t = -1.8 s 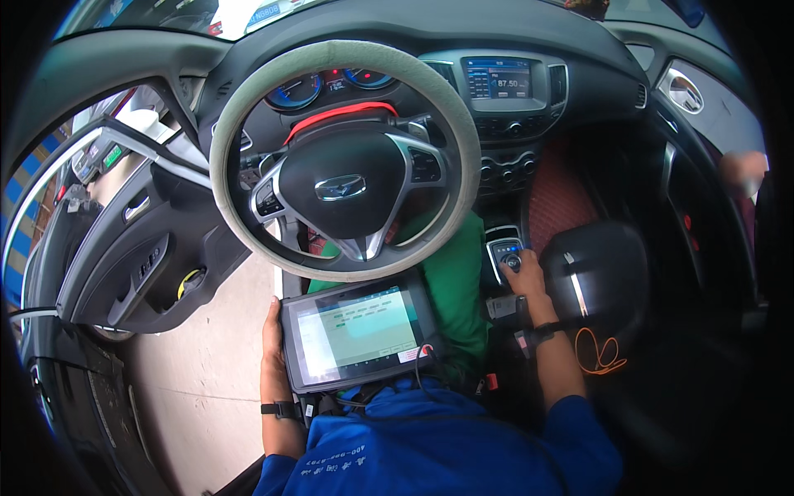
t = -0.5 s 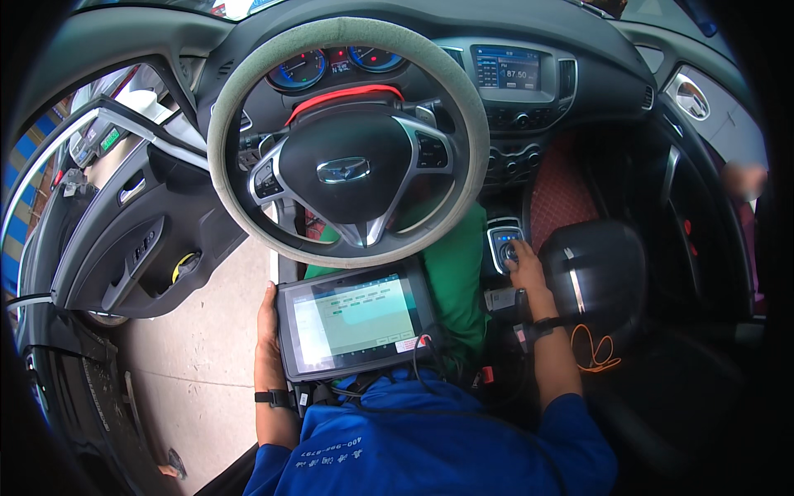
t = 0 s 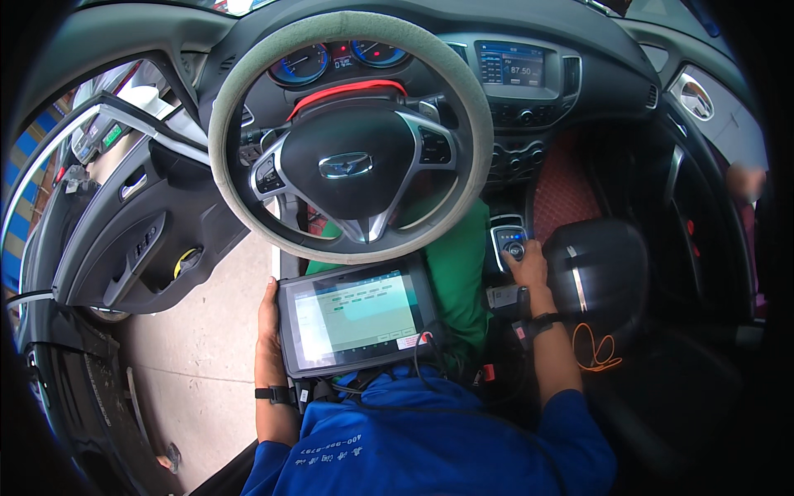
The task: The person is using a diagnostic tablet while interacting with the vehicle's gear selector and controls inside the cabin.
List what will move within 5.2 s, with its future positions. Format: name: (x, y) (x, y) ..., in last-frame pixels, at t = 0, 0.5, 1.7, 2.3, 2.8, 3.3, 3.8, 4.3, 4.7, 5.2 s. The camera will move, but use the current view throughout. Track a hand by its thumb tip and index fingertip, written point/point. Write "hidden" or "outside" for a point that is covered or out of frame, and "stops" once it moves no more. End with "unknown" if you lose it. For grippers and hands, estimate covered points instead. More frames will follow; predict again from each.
black diagnostic tablet: (355, 315) (355, 315) (355, 316) (354, 315) (355, 316) (356, 315) (355, 315) (355, 318) (343, 313) (338, 315)
right hand: (505, 251)/(525, 242) (507, 250)/(524, 239) (506, 249)/(523, 235) (511, 254)/(515, 232) (508, 251)/(521, 234) (516, 255)/(513, 232) (515, 255)/(515, 232) (505, 251)/(524, 233) (495, 263)/(532, 226) (492, 260)/(523, 221)

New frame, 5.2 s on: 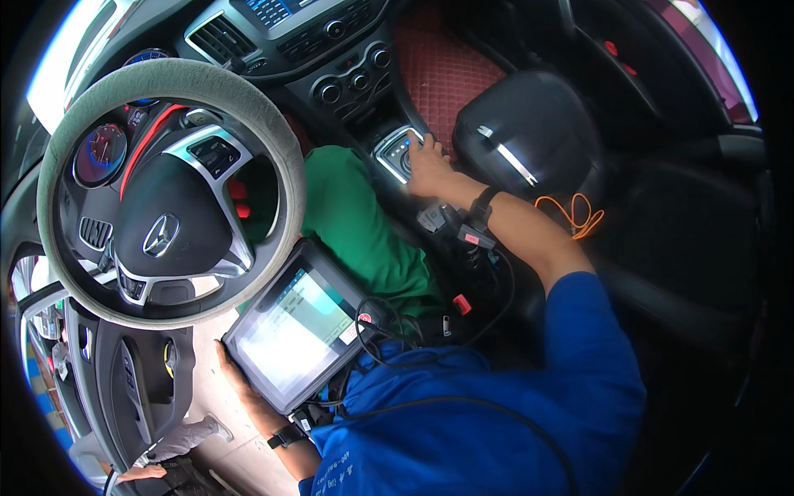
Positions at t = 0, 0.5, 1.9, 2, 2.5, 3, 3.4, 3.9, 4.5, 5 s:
left hand: (215, 338)/(237, 327) (213, 338)/(227, 329) (213, 342)/(224, 334) (213, 341)/(223, 334) (213, 341)/(226, 334) (210, 343)/(219, 336) (211, 343)/(218, 336) (211, 341)/(225, 332) (212, 344)/(219, 337) (212, 344)/(218, 338)
right hand: (404, 188)/(414, 130) (405, 186)/(417, 134) (373, 127)/(368, 122) (379, 117)/(376, 111) (377, 118)/(373, 112) (389, 172)/(389, 132) (390, 163)/(385, 126) (401, 170)/(401, 131) (408, 172)/(412, 146) (405, 182)/(419, 146)

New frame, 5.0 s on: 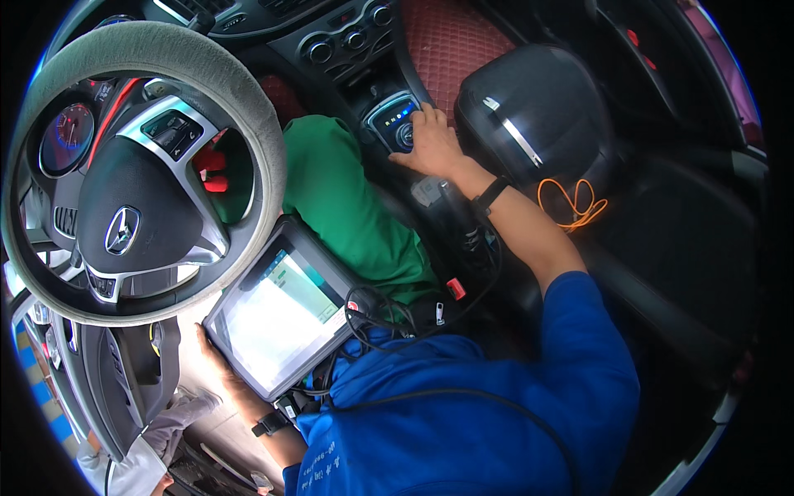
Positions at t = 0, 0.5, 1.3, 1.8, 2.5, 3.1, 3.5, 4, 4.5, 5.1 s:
black diagnostic tablet: (280, 310) (280, 307) (281, 309) (289, 313) (295, 316) (291, 312) (291, 312) (287, 312) (272, 316) (292, 305)
flat metal pry tool: (514, 133) (514, 133) (514, 133) (514, 133) (514, 133) (514, 133) (514, 133) (514, 133) (492, 115) (504, 106)
left hand: (194, 323)/(200, 314) (194, 321)/(202, 313) (193, 323)/(204, 314) (198, 321)/(219, 310) (200, 322)/(224, 311) (199, 320)/(222, 308) (199, 319)/(222, 308) (197, 321)/(212, 310) (209, 326)/(220, 313) (220, 323)/(234, 310)
right hand: (400, 151)/(418, 112) (398, 151)/(418, 110) (412, 161)/(433, 108) (405, 157)/(428, 102) (397, 144)/(416, 80) (396, 144)/(410, 85) (395, 150)/(415, 96) (428, 137)/(447, 100) (508, 131)/(511, 121) (512, 117)/(514, 111)

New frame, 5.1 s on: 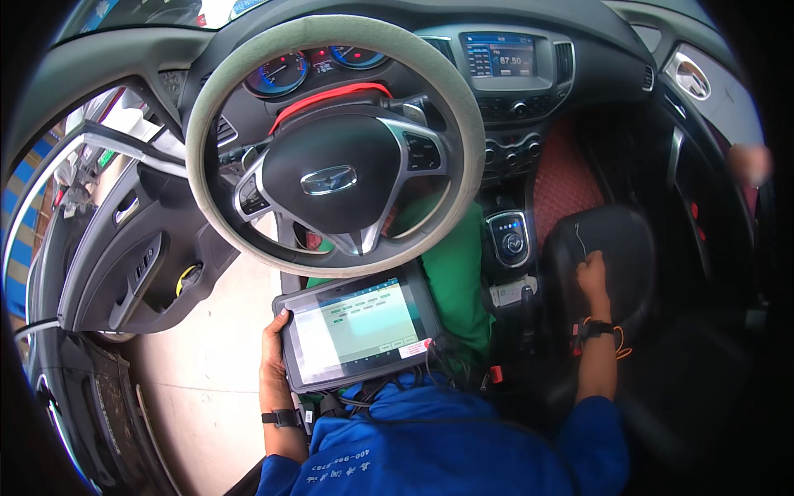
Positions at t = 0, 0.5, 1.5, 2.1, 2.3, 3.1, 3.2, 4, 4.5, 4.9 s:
black diagnostic tablet: (356, 329) (358, 330) (350, 326) (350, 325) (360, 328) (355, 328) (345, 327) (344, 322) (336, 317) (335, 320)
flat metal pry tool: (582, 249) (604, 273) (604, 284) (604, 284) (604, 284) (609, 270) (588, 243) (542, 247) (582, 233) (584, 254)
left hand: (285, 306)/(300, 305) (288, 305)/(303, 304) (281, 305)/(298, 303) (282, 305)/(299, 302) (287, 304)/(302, 304) (287, 303)/(302, 301) (281, 307)/(296, 304) (281, 299)/(294, 298) (291, 294)/(287, 288) (288, 299)/(292, 290)
right hand: (584, 261)/(587, 256) (604, 274)/(610, 270) (506, 244)/(521, 229) (510, 248)/(507, 225) (522, 249)/(522, 227) (597, 269)/(603, 255) (578, 250)/(581, 240) (530, 256)/(530, 250) (556, 241)/(555, 239) (563, 261)/(559, 269)

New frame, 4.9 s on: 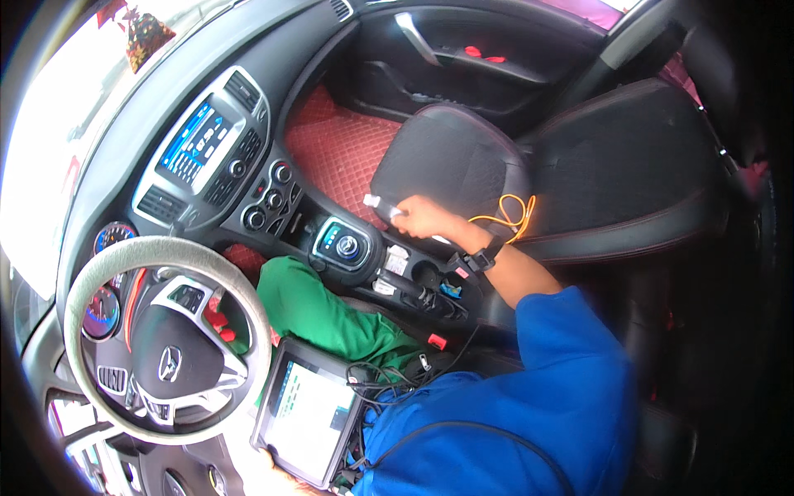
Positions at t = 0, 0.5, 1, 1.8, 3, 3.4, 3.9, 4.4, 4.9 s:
black diagnostic tablet: (308, 415) (309, 413) (313, 423) (320, 442) (311, 436) (316, 414) (305, 430) (299, 476) (307, 467)
flat metal pry tool: (386, 208) (387, 209) (380, 233) (378, 227) (323, 350) (291, 408) (292, 403) (275, 452) (269, 449)
left hand: (263, 434)/(264, 425) (272, 454)/(273, 438) unknown
right hand: (395, 217)/(401, 224) (400, 215)/(403, 222) (397, 234)/(400, 235) (401, 227)/(407, 233) (356, 338)/(366, 321) (325, 392)/(317, 380) (313, 389)/(332, 373) (297, 443)/(298, 431) (297, 429)/(297, 413)

